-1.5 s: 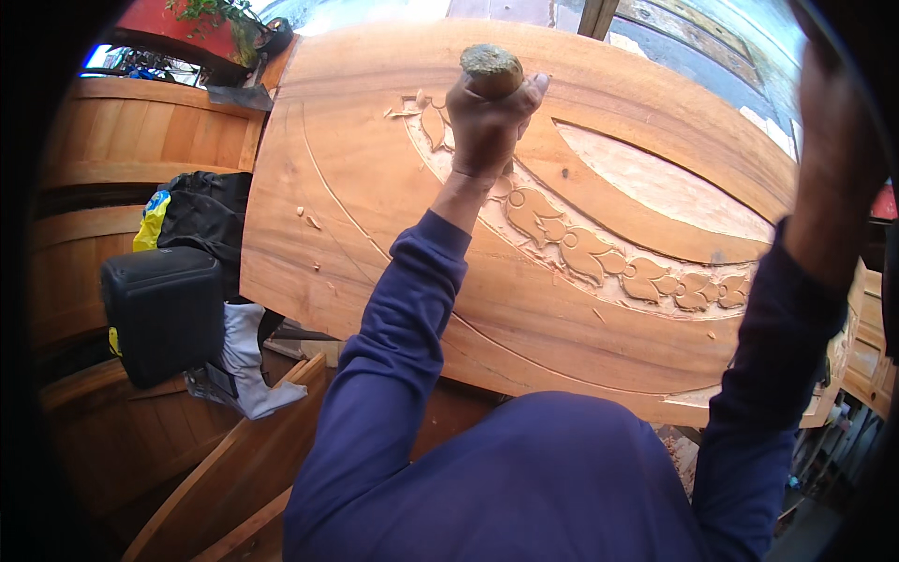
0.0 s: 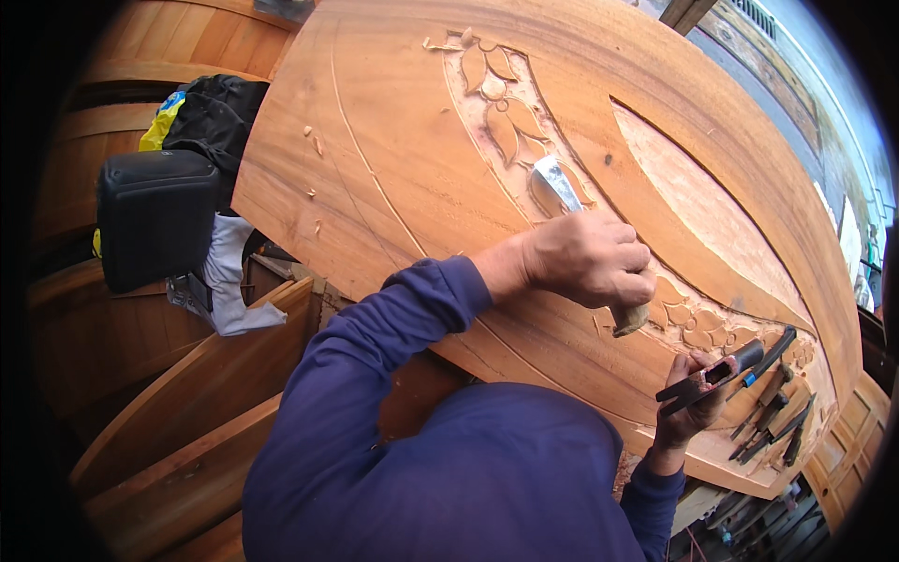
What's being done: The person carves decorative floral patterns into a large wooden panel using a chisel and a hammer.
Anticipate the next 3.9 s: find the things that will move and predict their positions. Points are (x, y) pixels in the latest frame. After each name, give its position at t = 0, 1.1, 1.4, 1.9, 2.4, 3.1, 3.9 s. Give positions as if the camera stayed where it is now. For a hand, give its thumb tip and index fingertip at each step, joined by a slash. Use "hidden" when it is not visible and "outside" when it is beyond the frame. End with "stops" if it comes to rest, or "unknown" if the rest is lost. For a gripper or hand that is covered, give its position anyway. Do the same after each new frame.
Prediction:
wide chisel with wooden handle: (593, 246) (590, 241) (586, 235) (586, 246) (578, 231) (571, 239) (552, 228)
metal-headed hammer: (707, 379) (643, 334) (633, 330) (658, 396) (655, 377) (667, 393) (607, 387)
left hand: (634, 290)/(632, 284) (631, 283)/(630, 281) (628, 277)/(626, 275) (627, 292)/(618, 287) (621, 278)/(614, 275) (606, 290)/(594, 285) (578, 282)/(568, 272)
right hand: (680, 363)/(709, 356) (652, 303)/(653, 308) (646, 300)/(650, 312) (655, 313)/(653, 314) (643, 319)/(652, 319) (670, 329)/(671, 336) (619, 315)/(609, 323)

